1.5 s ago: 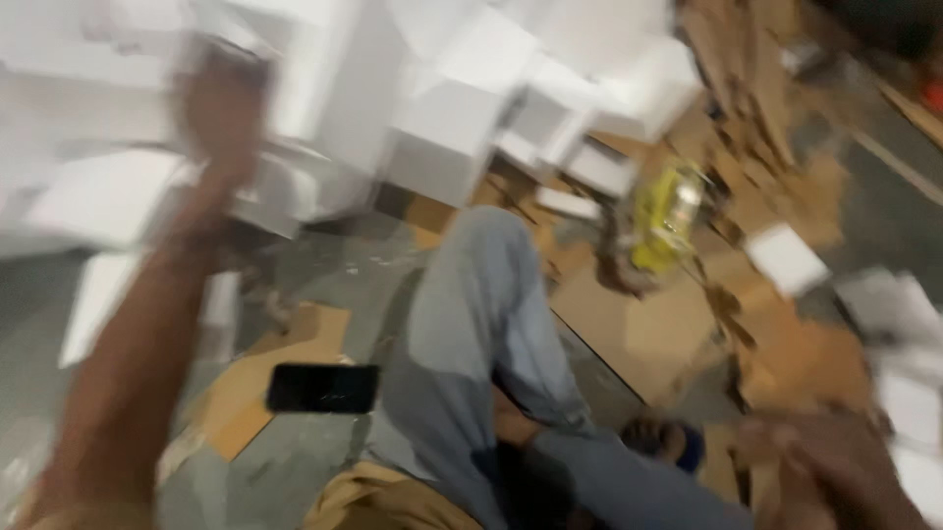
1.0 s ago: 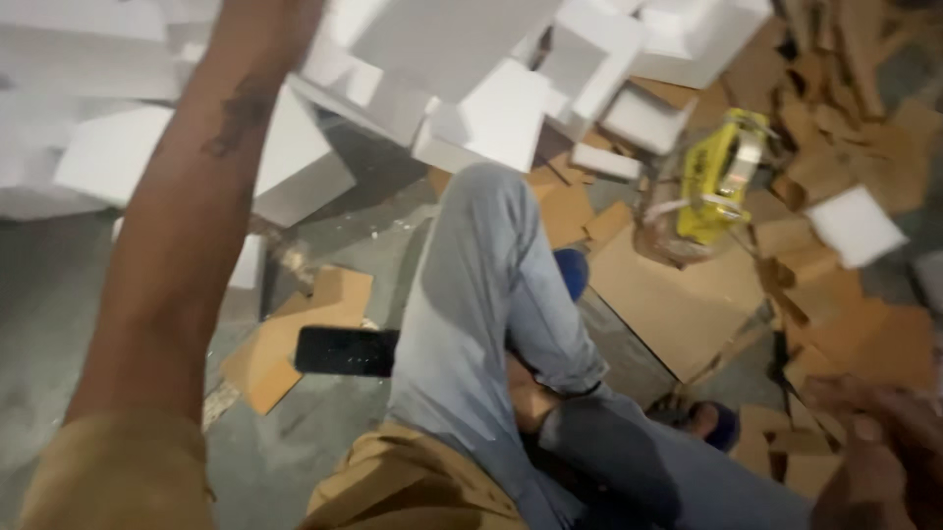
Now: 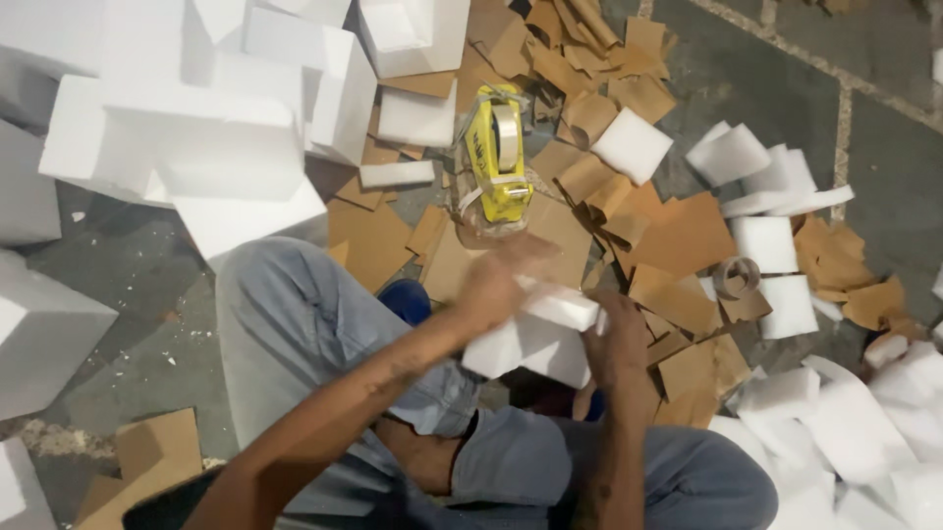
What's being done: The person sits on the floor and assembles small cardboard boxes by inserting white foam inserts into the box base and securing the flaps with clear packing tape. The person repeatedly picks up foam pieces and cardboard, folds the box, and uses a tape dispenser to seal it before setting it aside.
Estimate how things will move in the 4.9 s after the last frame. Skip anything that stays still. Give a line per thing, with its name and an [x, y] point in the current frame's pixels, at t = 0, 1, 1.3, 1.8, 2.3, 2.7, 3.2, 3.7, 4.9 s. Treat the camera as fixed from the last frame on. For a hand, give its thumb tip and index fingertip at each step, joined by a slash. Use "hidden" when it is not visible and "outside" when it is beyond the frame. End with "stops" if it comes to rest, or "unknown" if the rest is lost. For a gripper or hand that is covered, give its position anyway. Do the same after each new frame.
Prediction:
white foam corner insert: [536, 336] [569, 284] [549, 295] [533, 290] [556, 298] [547, 301] [530, 295] [547, 301] [553, 295]
large L-shaped cardboard sheet: [538, 247] [538, 247] [479, 284] [473, 284] [495, 290] [511, 302] [563, 312] [519, 297] [495, 246]
left hand: [553, 286]/[551, 253] [465, 272]/[439, 242] [462, 271]/[443, 250] [458, 271]/[451, 256] [466, 265]/[453, 244] [455, 261]/[455, 251] [470, 261]/[480, 258] [467, 270]/[479, 267] [482, 247]/[506, 244]
right hand: [586, 322]/[594, 293] [626, 315]/[629, 316] [613, 324]/[660, 291] [569, 303]/[561, 239] [594, 305]/[622, 266] [592, 305]/[619, 272] [593, 296]/[609, 270] [604, 290]/[608, 274] [584, 273]/[590, 262]

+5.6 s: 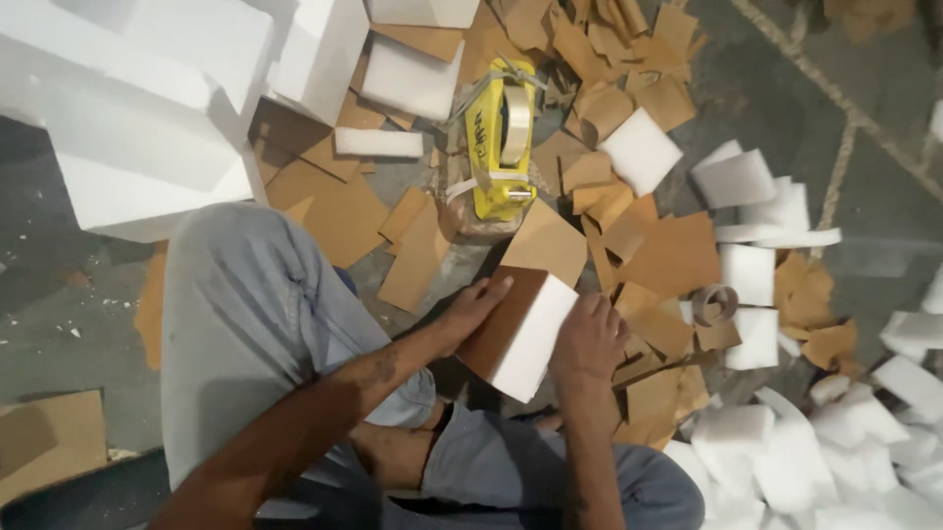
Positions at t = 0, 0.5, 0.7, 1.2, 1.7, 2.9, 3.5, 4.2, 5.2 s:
white foam corner insert: [533, 336] [525, 346] [520, 350] [506, 355] [489, 372] [489, 367] [471, 335] [462, 340] [487, 347]
large L-shaped cardboard sheet: [516, 294] [516, 287] [509, 297] [509, 293] [511, 297] [456, 359] [428, 353] [481, 278] [509, 297]
small curled cardboard liner: [614, 218] [614, 218] [614, 218] [614, 218] [614, 218] [614, 218] [614, 218] [614, 218] [616, 244]
left hand: [509, 278]/[508, 283] [506, 295]/[489, 273] [503, 300]/[482, 284] [513, 292]/[491, 256] [514, 283]/[505, 281] [502, 274]/[498, 307] [497, 301]/[482, 272] [489, 297]/[473, 272] [493, 301]/[479, 282]
right hand: [574, 316]/[587, 298] [569, 321]/[578, 305] [555, 334]/[568, 313] [538, 335]/[554, 306] [528, 351]/[544, 319] [529, 346]/[548, 314] [508, 307]/[530, 271] [484, 340]/[522, 283] [615, 269]/[618, 258]

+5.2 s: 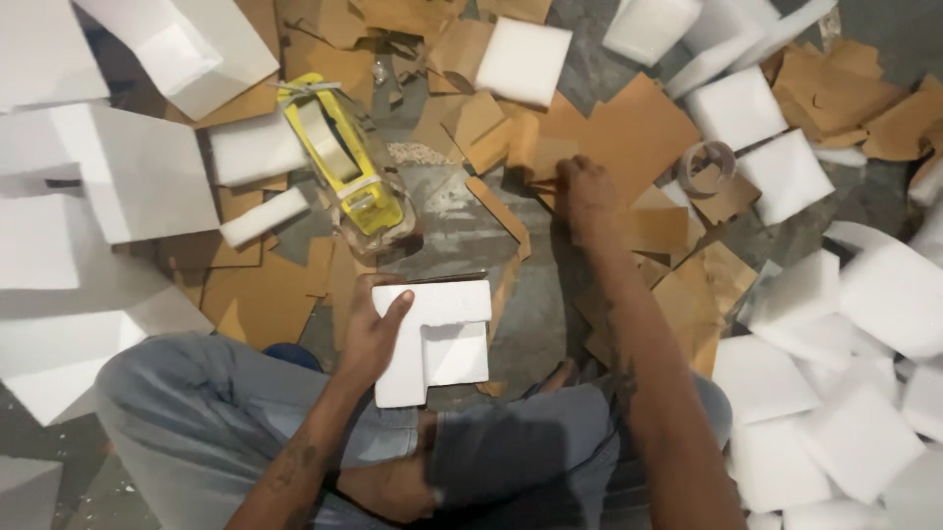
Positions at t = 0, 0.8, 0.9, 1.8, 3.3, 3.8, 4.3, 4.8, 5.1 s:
white foam corner insert: [432, 336] [424, 348] [425, 347] [418, 348] [418, 314] stops
small curled cardboard liner: [539, 153] [409, 292] [405, 295] [429, 256] [458, 322] [442, 330] [455, 320] stops
left hand: [409, 294]/[396, 279] [402, 292]/[390, 267] [397, 293]/[390, 265] [392, 283]/[377, 257] [389, 272]/[385, 269] stops
right hand: [563, 175]/[562, 161] [448, 308]/[446, 292] [446, 321]/[432, 294] [450, 244]/[452, 252] [460, 314]/[473, 302] [486, 311]/[501, 291] [478, 306]/[511, 286] [480, 305]/[512, 288] [493, 301]/[478, 315]

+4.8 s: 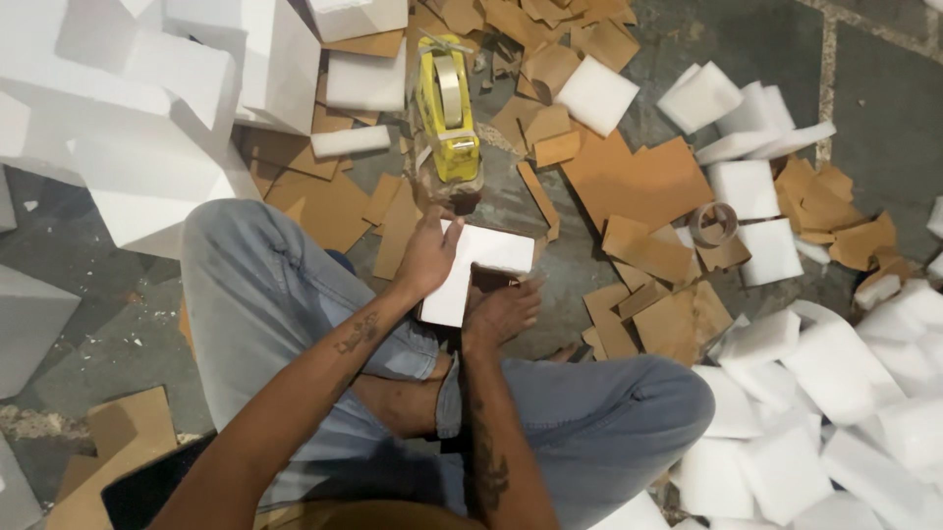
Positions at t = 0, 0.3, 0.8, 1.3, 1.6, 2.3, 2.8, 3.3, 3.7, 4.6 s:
white foam corner insert: [471, 265] [475, 267] [478, 269] [484, 271] [487, 270] [489, 263] [472, 240] [457, 218] [461, 220] [464, 222]
large L-shaped cardboard sheet: [498, 230] [501, 231] [499, 230] [502, 231] [504, 229] [418, 290] [393, 263] [380, 249] stops
small curled cardboard liner: [489, 283] [494, 282] [492, 289] [496, 298] [495, 299] [492, 293] [471, 282] [454, 259] [456, 263] [458, 267]
left hand: [458, 223]/[449, 221] [461, 223]/[452, 220] [463, 223]/[457, 221] [469, 226]/[460, 225] [475, 227]/[466, 222] [474, 267]/[468, 212] [442, 240]/[453, 207] [430, 223]/[434, 187] stops
right hand: [514, 284]/[547, 276] [531, 280]/[507, 294] [480, 294]/[501, 291] [470, 293]/[467, 295] [472, 284]/[468, 293] [466, 277]/[463, 272] [505, 286]/[500, 279] [486, 128]/[489, 136] [505, 188]/[502, 212] [503, 207]/[505, 202]

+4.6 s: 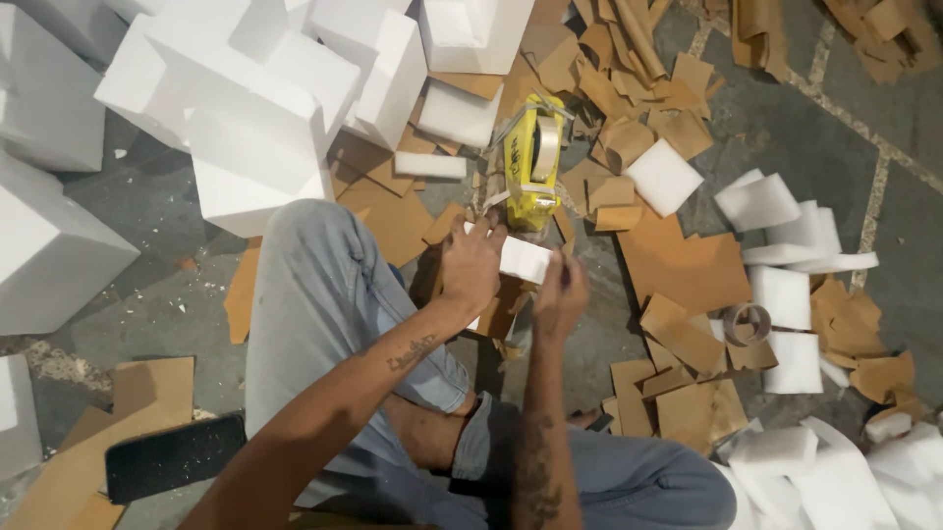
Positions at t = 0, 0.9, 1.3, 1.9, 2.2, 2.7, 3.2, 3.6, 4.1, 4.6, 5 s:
white foam corner insert: [516, 265] [514, 272] [510, 265] [514, 266] [514, 264] [517, 264] [517, 263] [520, 262] [526, 290] [516, 280] [502, 279]
large L-shaped cardboard sheet: [430, 274] [429, 283] [429, 275] [428, 277] [426, 275] [428, 273] [431, 275] [433, 272] [438, 283] [520, 243] [545, 246]
left hand: [484, 264]/[499, 231] [483, 265]/[497, 233] [484, 266]/[498, 231] [486, 263]/[498, 231] [489, 262]/[499, 230] [485, 260]/[499, 230] [488, 260]/[503, 229] [489, 256]/[503, 224] [492, 284]/[510, 255] [489, 286]/[475, 241] [478, 301]/[450, 257]
right hand: [554, 260]/[556, 256] [539, 223]/[537, 228] [531, 256]/[527, 258] [524, 294]/[506, 289] [513, 282]/[494, 289] [519, 288]/[536, 291] [549, 228]/[550, 232] [539, 220]/[535, 221] [538, 256]/[536, 255] [547, 312]/[548, 291] [535, 301]/[550, 277]

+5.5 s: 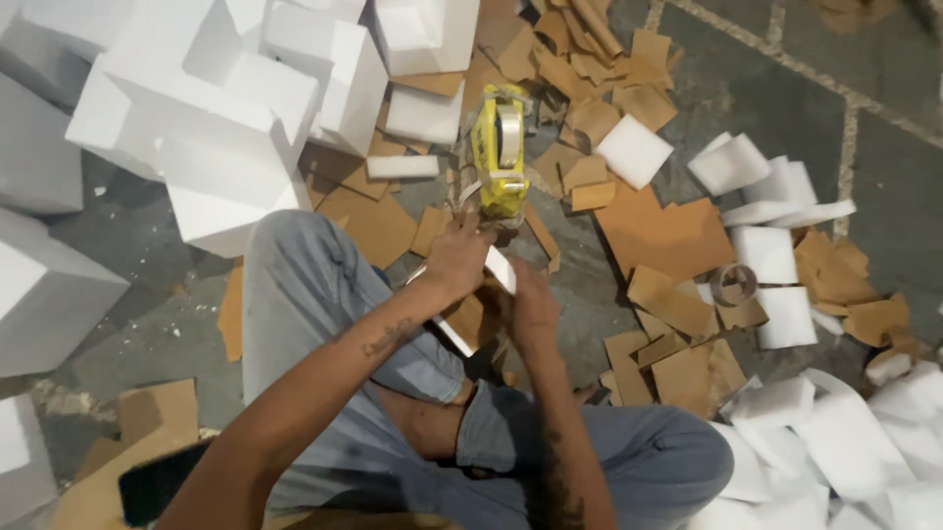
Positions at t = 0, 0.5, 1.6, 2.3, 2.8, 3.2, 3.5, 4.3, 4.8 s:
white foam corner insert: [483, 287] [493, 289] [502, 269] [496, 268] [496, 272] [496, 271] [495, 270] [494, 264] [502, 277]
large L-shaped cardboard sheet: hidden hidden [545, 248] [536, 241] [530, 233] [521, 236] [520, 233] hidden hidden
small curled cardboard liner: [474, 314] [482, 311] [497, 296] [490, 297] [496, 301] [496, 302] [500, 296] [496, 290] [506, 292]
left hand: [484, 273]/[493, 234] [478, 263]/[489, 240] [485, 245]/[492, 234] [483, 252]/[487, 237] [481, 256]/[486, 239] [480, 256]/[485, 238] [483, 257]/[487, 237] [484, 256]/[483, 231] [505, 260]/[505, 234]
right hand: [502, 289]/[510, 256] [514, 295]/[518, 270] [515, 282]/[509, 298] [511, 270]/[520, 274] [520, 271]/[540, 248] [527, 265]/[536, 248] [531, 227]/[537, 217] [511, 209]/[516, 209] [521, 210]/[520, 210]

